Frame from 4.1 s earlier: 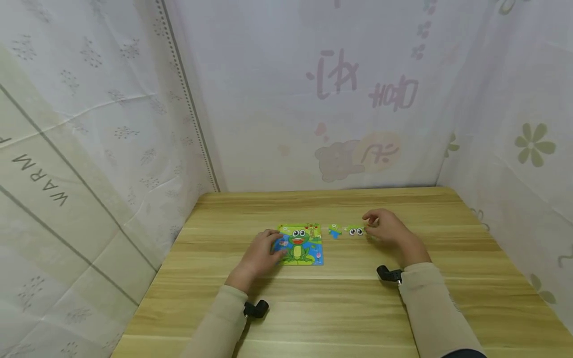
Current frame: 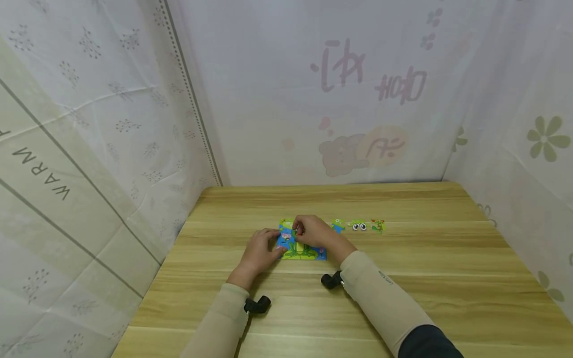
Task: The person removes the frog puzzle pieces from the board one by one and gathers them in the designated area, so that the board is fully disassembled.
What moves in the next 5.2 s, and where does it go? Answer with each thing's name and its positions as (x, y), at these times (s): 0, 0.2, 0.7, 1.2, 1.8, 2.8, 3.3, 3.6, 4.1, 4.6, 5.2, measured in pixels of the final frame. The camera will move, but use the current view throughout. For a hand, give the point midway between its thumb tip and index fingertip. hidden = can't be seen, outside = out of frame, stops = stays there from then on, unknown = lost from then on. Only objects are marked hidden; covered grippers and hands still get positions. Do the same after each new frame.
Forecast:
blue puzzle piece with pink lotus: (286, 237) (286, 236) (287, 236) (291, 235) (302, 234) (329, 237) (336, 240) stops
right hand: (289, 236) (289, 235) (290, 235) (294, 235) (304, 235) (331, 237) (339, 240) stops

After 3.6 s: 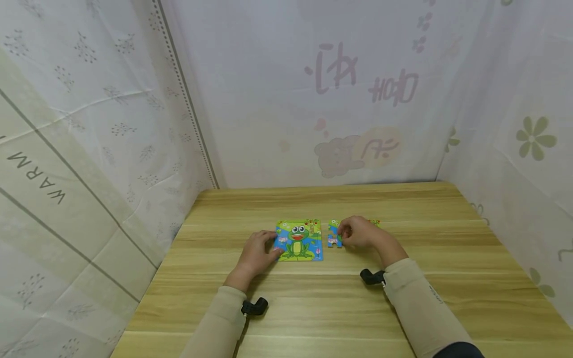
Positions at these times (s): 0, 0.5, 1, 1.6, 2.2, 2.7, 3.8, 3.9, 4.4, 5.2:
right hand: (337, 241) (337, 241) (338, 241) (335, 238) (312, 234) (298, 236) (294, 240) (294, 240) (295, 239) (295, 235)

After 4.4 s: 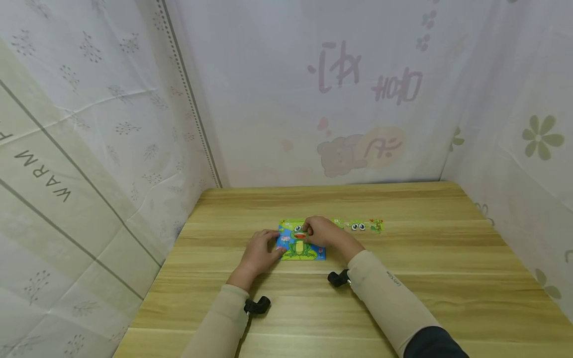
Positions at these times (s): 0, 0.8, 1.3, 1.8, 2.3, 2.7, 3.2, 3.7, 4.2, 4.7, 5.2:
frog mouth puzzle piece: (300, 239) (300, 238) (300, 238) (301, 238) (302, 239) (304, 238) (314, 237) (329, 238) (340, 239) (350, 239) (355, 242)
right hand: (297, 238) (298, 234) (299, 236) (300, 236) (301, 236) (304, 235) (313, 236) (327, 236) (340, 237) (350, 237) (354, 239)

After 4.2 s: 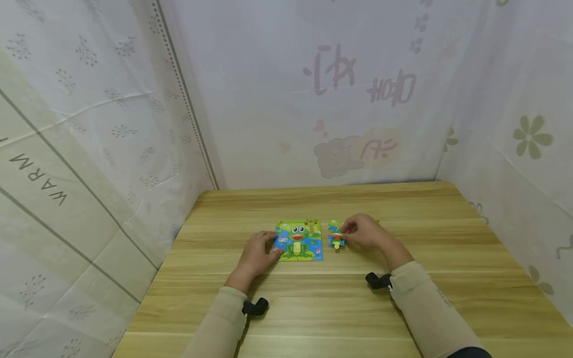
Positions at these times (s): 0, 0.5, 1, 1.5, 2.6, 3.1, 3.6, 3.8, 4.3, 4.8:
frog mouth puzzle piece: (338, 240) (347, 240) (352, 242) stops
right hand: (337, 237) (347, 237) (351, 239) (355, 239) (356, 239) (355, 238) (347, 234) (341, 233) (325, 236) (315, 238)

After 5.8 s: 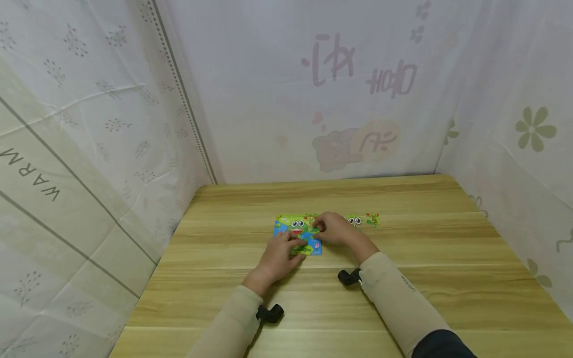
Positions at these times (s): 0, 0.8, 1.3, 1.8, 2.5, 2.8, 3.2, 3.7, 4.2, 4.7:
blue and green pond puzzle piece: (312, 234) (310, 232) (309, 233) (310, 233) (319, 231) (327, 229) (337, 230) (351, 227) (363, 229) (375, 233)
right hand: (307, 233) (307, 229) (307, 228) (307, 227) (318, 224) (326, 224) (337, 223) (353, 221) (364, 224) (375, 229)

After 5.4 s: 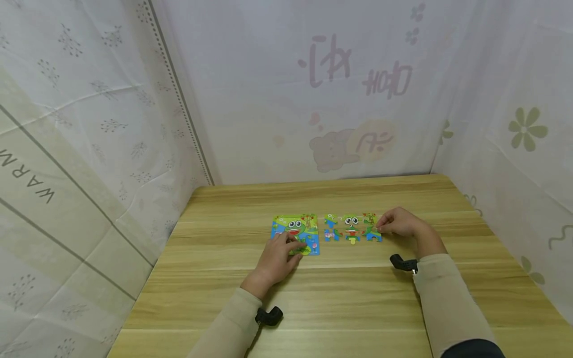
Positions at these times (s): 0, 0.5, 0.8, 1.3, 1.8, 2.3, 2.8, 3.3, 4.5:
left hand: (299, 253) (299, 252) (299, 253) (297, 252) (287, 246) (273, 243) stops
right hand: (374, 231) (374, 231) (373, 230) (372, 229) (364, 228) (352, 223) (327, 225) (303, 228) (277, 244)

